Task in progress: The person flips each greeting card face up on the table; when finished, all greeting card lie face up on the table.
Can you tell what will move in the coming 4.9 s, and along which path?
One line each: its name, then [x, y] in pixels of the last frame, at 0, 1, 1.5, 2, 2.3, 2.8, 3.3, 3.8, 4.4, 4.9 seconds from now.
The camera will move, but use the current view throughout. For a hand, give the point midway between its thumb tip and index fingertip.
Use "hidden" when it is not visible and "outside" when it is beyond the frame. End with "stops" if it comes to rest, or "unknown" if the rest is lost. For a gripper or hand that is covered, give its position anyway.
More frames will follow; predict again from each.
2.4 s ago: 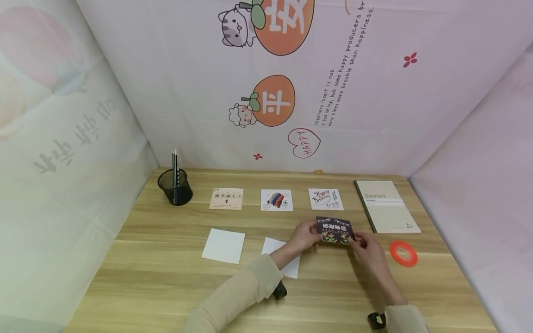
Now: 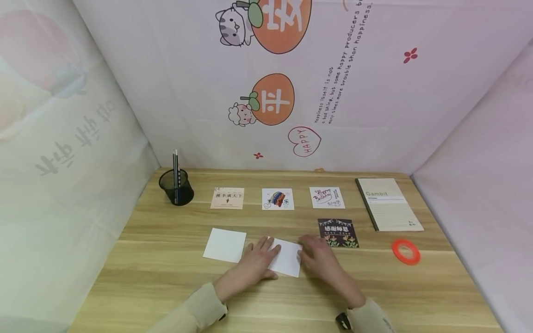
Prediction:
white card with red calligraphy: [283, 256] [282, 256] [283, 257] [283, 257] [284, 257] [284, 255] [284, 251] [285, 241] [286, 238] [282, 236]
left hand: [284, 262] [285, 260] [287, 258] [287, 258] [287, 259] [286, 259] [285, 257] [274, 244] [274, 240] [271, 234]

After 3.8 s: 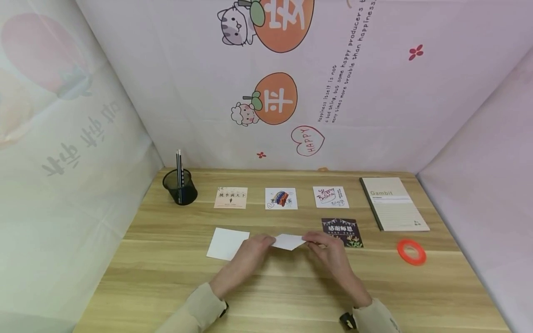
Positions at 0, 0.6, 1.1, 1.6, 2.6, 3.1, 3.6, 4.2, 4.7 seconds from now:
white card with red calligraphy: [288, 241] [289, 238] [285, 236] [285, 230] [284, 227] [283, 230] stops
left hand: [277, 244] [277, 240] [274, 234] [271, 229] [271, 229] [272, 231] [275, 232] [275, 237] [258, 225]
right hand: [310, 244] [311, 241] [309, 241] [308, 237] [307, 232] [306, 234] [305, 237] [305, 235] [299, 232]

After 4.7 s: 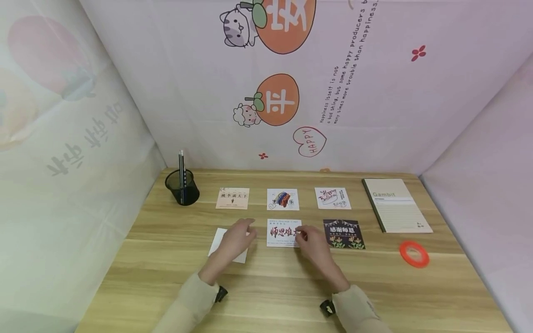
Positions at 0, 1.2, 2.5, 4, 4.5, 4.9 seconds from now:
white birthday card with bold red characters: [227, 245] [231, 246] [228, 250] [227, 232] stops
left hand: [260, 226] [232, 248] [231, 252] [219, 235] [219, 234] [216, 229]
right hand: [301, 233] [247, 236] [246, 244] [252, 235] [251, 232] [252, 227]

